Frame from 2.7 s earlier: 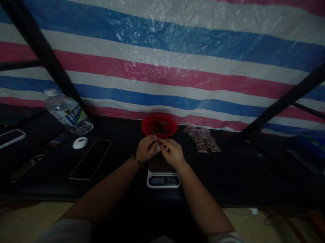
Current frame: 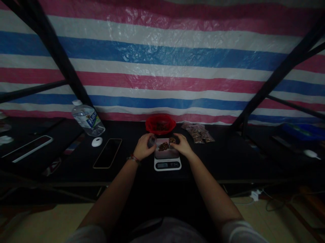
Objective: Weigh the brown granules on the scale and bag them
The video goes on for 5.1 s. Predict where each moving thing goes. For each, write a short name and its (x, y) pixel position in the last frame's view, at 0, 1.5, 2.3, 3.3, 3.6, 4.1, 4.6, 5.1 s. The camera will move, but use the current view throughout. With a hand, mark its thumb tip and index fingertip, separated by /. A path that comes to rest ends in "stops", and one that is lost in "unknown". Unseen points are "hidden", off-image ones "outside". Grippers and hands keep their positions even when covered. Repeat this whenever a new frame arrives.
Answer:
portion of brown granules: (164, 146) (160, 145) (163, 147) (164, 145) (164, 145) (163, 146) (162, 144) (157, 141)
left hand: (155, 146)/(155, 137) (159, 148)/(157, 141) (155, 144)/(153, 136) (158, 147)/(157, 139) (159, 151)/(160, 141) (159, 151)/(160, 141) (160, 151)/(160, 141) (158, 148)/(157, 140)
right hand: (171, 144)/(173, 135) (163, 148)/(158, 137) (167, 144)/(165, 138) (166, 148)/(162, 146) (167, 145)/(164, 146) (168, 145)/(164, 145) (163, 141)/(160, 141) (156, 145)/(152, 142)

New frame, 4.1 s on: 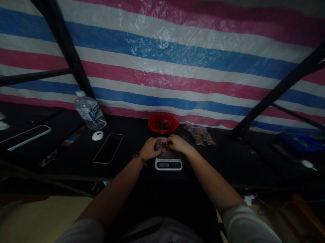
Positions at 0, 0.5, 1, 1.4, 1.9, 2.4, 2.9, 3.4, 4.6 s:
portion of brown granules: (165, 145) (164, 143) (160, 140) (165, 145) (165, 145) (165, 146) (165, 145) (164, 145) (162, 142)
right hand: (170, 145)/(166, 145) (166, 141)/(163, 140) (159, 143)/(155, 140) (176, 143)/(174, 142) (183, 150)/(180, 148) (170, 143)/(168, 142) (168, 141)/(165, 140) (161, 138)/(157, 138) (162, 139)/(158, 139)

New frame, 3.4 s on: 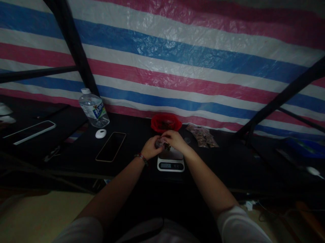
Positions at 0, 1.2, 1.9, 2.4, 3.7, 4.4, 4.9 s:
small clear zip bag: (159, 143) (158, 142) (157, 142) (157, 142) (158, 143) (157, 140) (169, 132)
portion of brown granules: (167, 146) (165, 142) hidden hidden hidden hidden (169, 133)
left hand: (163, 147)/(163, 139) (162, 145)/(162, 138) (162, 145)/(161, 138) (162, 145)/(161, 138) (162, 147)/(163, 140) (162, 145)/(158, 132) (170, 139)/(169, 132)
right hand: (164, 139)/(160, 138) (165, 140)/(161, 139) (169, 137)/(165, 138) (174, 146)/(170, 147) (163, 142)/(160, 141) (161, 140)/(159, 141) (173, 132)/(172, 132)

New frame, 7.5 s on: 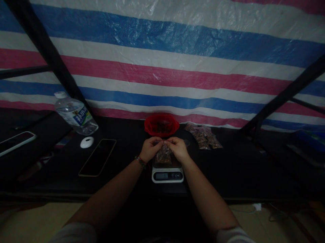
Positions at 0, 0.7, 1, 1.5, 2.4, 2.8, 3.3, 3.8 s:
small clear zip bag: (164, 153) (165, 149) (164, 147) (192, 125) (192, 130) stops
portion of brown granules: (164, 158) (165, 153) (165, 150) (192, 128) hidden hidden hidden hidden
left hand: (163, 143)/(163, 143) (162, 140)/(161, 141) (160, 138)/(161, 139) (153, 133)/(153, 135) (151, 130)/(145, 127) (152, 124)/(146, 120) (165, 149)/(166, 148) (167, 151)/(169, 152)
right hand: (165, 142)/(164, 144) (169, 138)/(170, 144) (166, 141)/(165, 142) (196, 123)/(195, 125) (181, 138)/(181, 132) (172, 125)/(171, 125) (177, 134)/(176, 132) (179, 135)/(178, 131)

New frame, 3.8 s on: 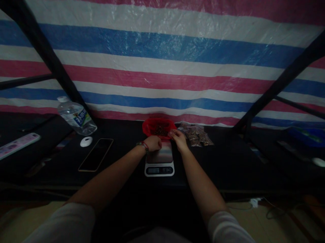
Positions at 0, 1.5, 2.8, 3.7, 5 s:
left hand: (159, 148)/(161, 150) (143, 131)/(142, 130) (157, 150)/(158, 151) (157, 149)/(156, 150) unknown
right hand: (171, 133)/(171, 130) (174, 139)/(173, 135) (171, 135)/(171, 132) (172, 134)/(173, 131) (174, 135)/(173, 131)

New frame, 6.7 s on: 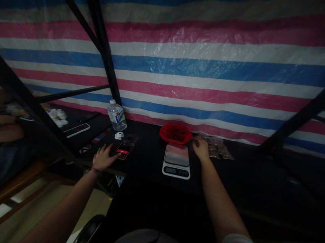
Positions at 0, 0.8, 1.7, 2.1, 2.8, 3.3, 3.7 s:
black smartphone: (126, 147) (135, 145) stops
clear bag of brown granules: hidden hidden (211, 141) (213, 142) (214, 140) (180, 143) (180, 140)
left hand: (120, 153)/(112, 144) (136, 155)/(127, 143) (174, 140)/(177, 140) (171, 142)/(175, 142) (174, 139)/(178, 135) (177, 138)/(177, 139) (175, 138)/(173, 139)
right hand: (194, 143)/(194, 139) (193, 142)/(193, 139) (205, 143)/(210, 141) (212, 143)/(211, 142) (221, 139)/(220, 137) (183, 138)/(182, 136) (189, 137)/(189, 135)

